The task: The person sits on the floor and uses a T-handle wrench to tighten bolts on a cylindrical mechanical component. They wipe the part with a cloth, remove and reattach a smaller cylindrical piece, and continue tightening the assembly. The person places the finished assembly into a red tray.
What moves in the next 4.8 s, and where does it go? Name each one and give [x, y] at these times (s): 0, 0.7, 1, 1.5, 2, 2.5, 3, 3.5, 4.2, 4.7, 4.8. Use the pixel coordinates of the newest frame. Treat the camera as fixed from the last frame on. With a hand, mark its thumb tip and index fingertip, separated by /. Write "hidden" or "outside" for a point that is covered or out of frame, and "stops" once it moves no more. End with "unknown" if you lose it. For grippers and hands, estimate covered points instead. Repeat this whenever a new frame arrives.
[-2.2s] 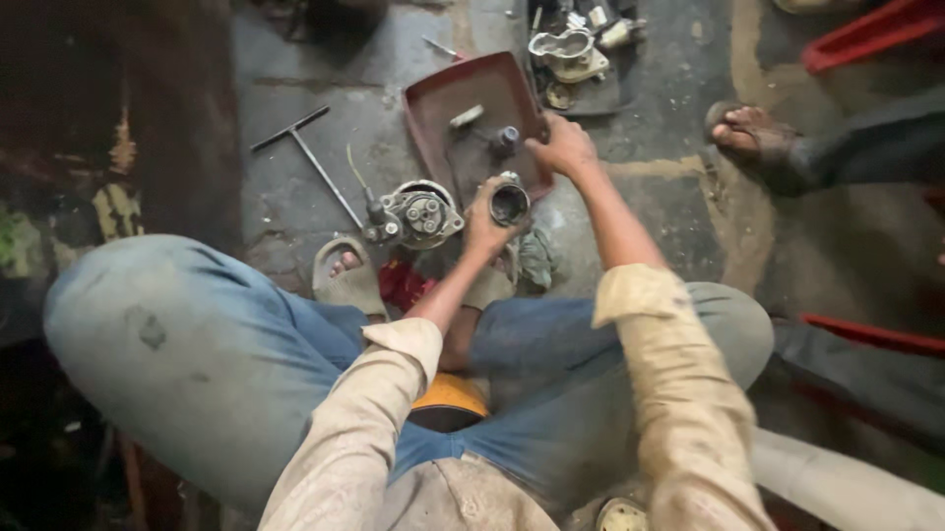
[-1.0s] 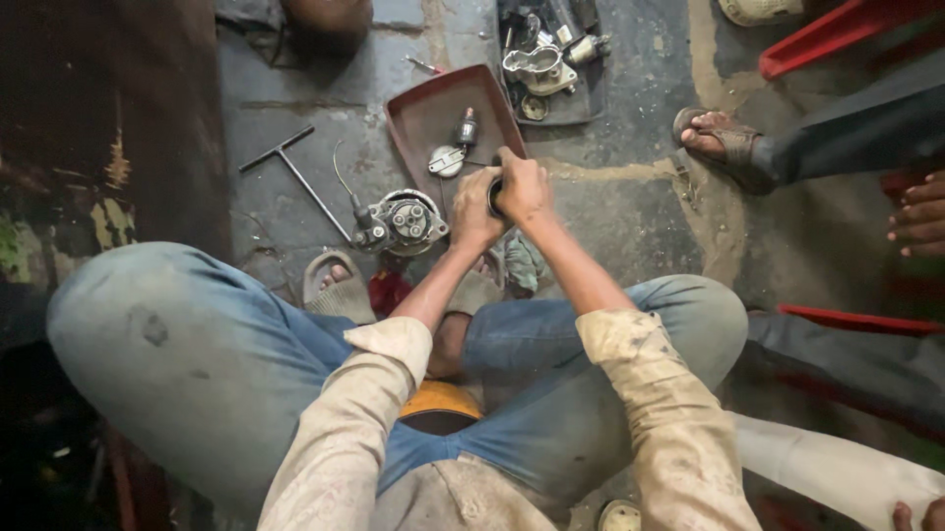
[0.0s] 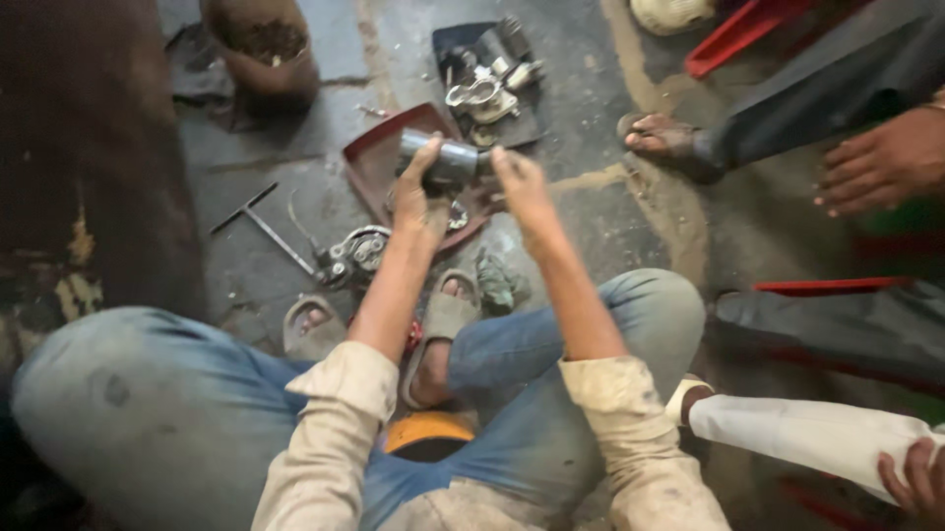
black cylindrical motor casing: [440, 158] [393, 168] [375, 174] [394, 130] hidden hidden hidden hidden [415, 221] stops
left hand: [435, 147]/[432, 137] [385, 145]/[391, 142] [409, 161]/[399, 144] [426, 129]/[400, 112] [329, 267]/[293, 250] [334, 311]/[302, 275] [343, 306]/[313, 277] stops
right hand: [497, 152]/[487, 159] [498, 147]/[497, 157] [440, 172]/[461, 135] [420, 210]/[456, 174] [406, 219]/[397, 199] [401, 257]/[380, 235] [378, 271]/[368, 245] [374, 274]/[368, 247] [382, 272]/[389, 248] [382, 269]/[385, 249] [383, 259]/[386, 241]

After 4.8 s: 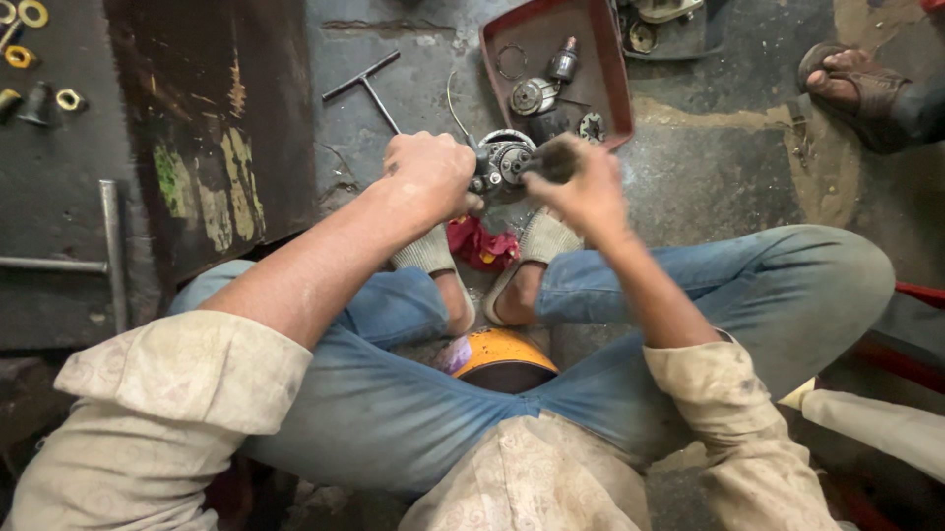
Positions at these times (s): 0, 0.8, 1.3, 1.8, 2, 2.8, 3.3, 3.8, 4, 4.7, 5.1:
metal starter motor housing: [503, 162] [503, 162] [503, 162] [503, 162] [503, 162] [503, 162] [503, 162] [505, 185] [511, 176] [549, 101] [533, 127]
red and yellow cloth: [483, 243] [483, 243] [483, 243] [483, 243] [483, 243] [541, 228] [518, 179] [531, 160] [545, 166] [598, 106] [539, 171]
left hand: [473, 214]/[449, 178] [470, 217]/[444, 177] [458, 217]/[437, 184] [432, 222]/[425, 193] [428, 223]/[428, 205] [479, 242]/[462, 222] [449, 170]/[434, 165] [522, 176]/[513, 183] [524, 161]/[508, 168] [515, 155]/[512, 72] [481, 173]/[487, 110]
right hand: [527, 176]/[534, 156] [514, 177]/[528, 151] [546, 127]/[548, 124] [570, 121]/[599, 117] [493, 233]/[514, 203] [578, 191]/[562, 188] [523, 169]/[561, 127] [543, 151]/[550, 122] [552, 149]/[582, 128] [545, 134]/[575, 101] [496, 162]/[511, 132]

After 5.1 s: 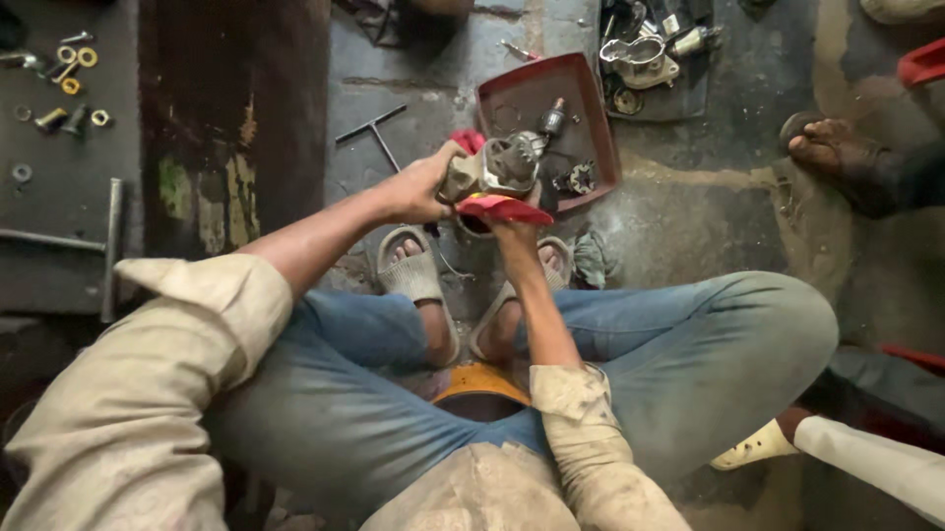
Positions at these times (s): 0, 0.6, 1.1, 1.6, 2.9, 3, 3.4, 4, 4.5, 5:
metal starter motor housing: [495, 168] [483, 206] stops
red and yellow cloth: [502, 208] [478, 204] [471, 201] [470, 231] [470, 199] stops
T-handle wrench: [384, 146] [384, 146] [384, 146] [384, 146] [544, 160] [548, 215] [533, 250] [531, 246] [537, 257] [523, 252]
small black tub of sockets: hidden hidden hidden hidden outside outside outside outside [384, 123] [384, 180]
left hand: [461, 211]/[469, 156] [434, 228]/[459, 182] [464, 160]/[462, 139] [500, 135]/[491, 137] [529, 194]/[506, 168] [512, 237]/[488, 211] outside outside [362, 140]/[350, 141] [369, 187]/[349, 187]
right hand: [477, 202]/[493, 177] [517, 225]/[548, 191] [476, 241]/[490, 234] [485, 229]/[483, 228] [599, 170]/[558, 163] [597, 172]/[567, 172] [583, 177]/[567, 188] [570, 180]/[556, 191] [585, 188]/[569, 199] [564, 188]/[548, 198]

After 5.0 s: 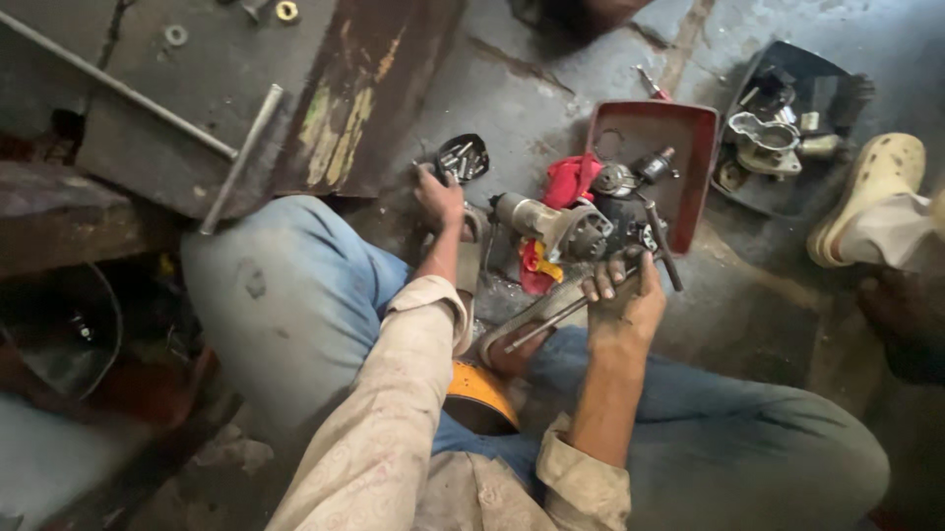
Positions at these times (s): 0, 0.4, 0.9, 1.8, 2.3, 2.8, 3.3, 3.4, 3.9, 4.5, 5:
left hand: [447, 160]/[427, 152] [448, 164]/[440, 147] [466, 165]/[452, 151] [446, 167]/[451, 147] [461, 165]/[451, 156] [452, 166]/[450, 149] [451, 160]/[450, 145] [454, 161]/[450, 144] [472, 159]/[454, 117] [467, 150]/[457, 116] [485, 164]/[477, 144]

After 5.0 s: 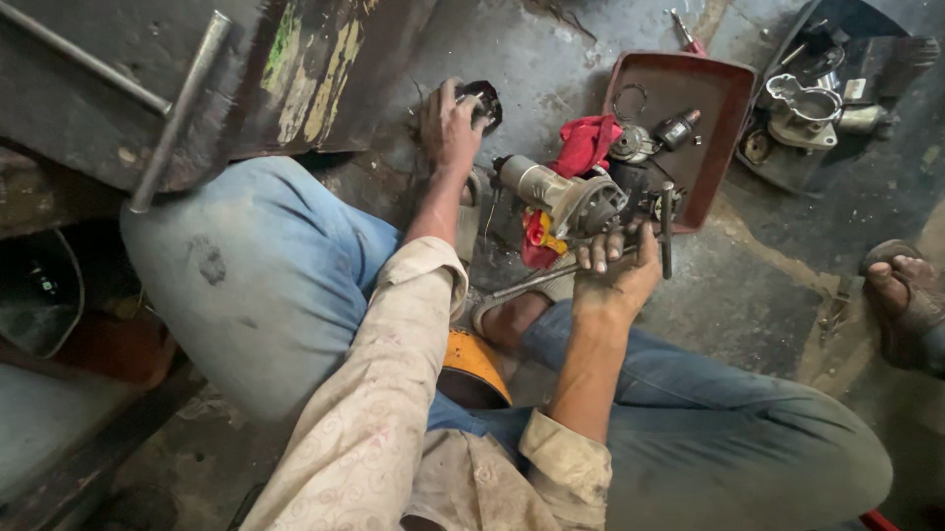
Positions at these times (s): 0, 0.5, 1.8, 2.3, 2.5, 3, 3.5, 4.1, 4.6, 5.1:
T-handle wrench: [582, 267] [579, 268] [707, 288] [704, 297] [701, 294] [667, 259] [658, 255] [660, 264] [687, 254] [679, 249]
left hand: [488, 117]/[481, 93] [494, 118]/[496, 117] [582, 220]/[602, 202] [580, 228]/[600, 212] [577, 231]/[598, 215] [564, 204]/[571, 184] [561, 200]/[537, 151] [520, 136]/[509, 138] [511, 144]/[516, 141] [519, 191]/[543, 158]
right hand: [649, 224]/[636, 228] [649, 225]/[631, 232] [847, 381]/[771, 361] [851, 376]/[766, 359] [845, 362]/[760, 355] [803, 317]/[731, 325] [800, 312]/[722, 321] [791, 318]/[721, 332] [814, 289]/[782, 296] [797, 278]/[765, 288]

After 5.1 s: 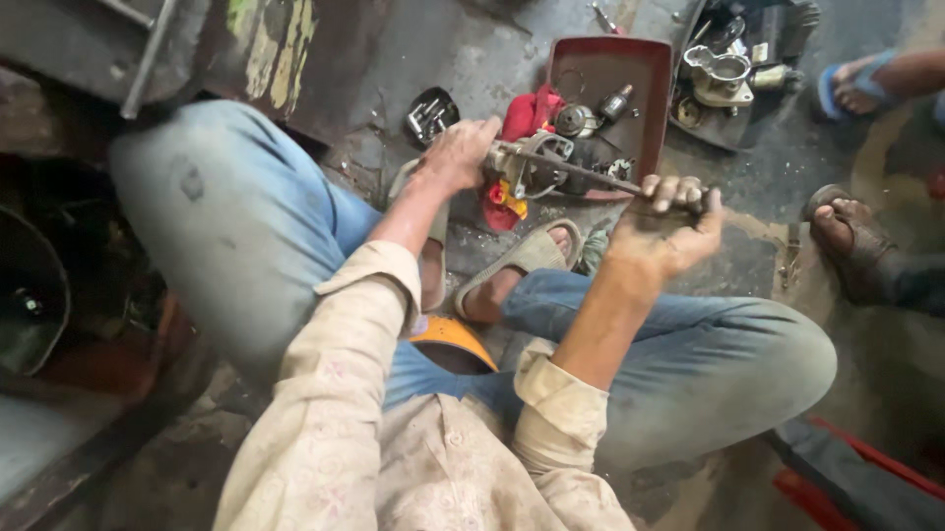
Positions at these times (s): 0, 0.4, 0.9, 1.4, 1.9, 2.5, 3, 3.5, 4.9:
T-handle wrench: [620, 184] [618, 183] [606, 168] [628, 170] [621, 168] [623, 160] [621, 171] [615, 173] [602, 161]
left hand: [478, 167]/[495, 132] [490, 183]/[499, 148] [487, 189]/[503, 146] [490, 180]/[500, 143] [490, 180]/[500, 140] [491, 179]/[500, 141] [487, 183]/[498, 143] [496, 190]/[500, 134] [511, 165]/[515, 145]
right hand: [723, 191]/[698, 203] [724, 180]/[702, 208] [665, 155]/[655, 128] [693, 134]/[709, 135] [716, 156]/[694, 148] [711, 151]/[685, 147] [722, 162]/[679, 173] [696, 165]/[667, 171] [700, 152]/[667, 148]

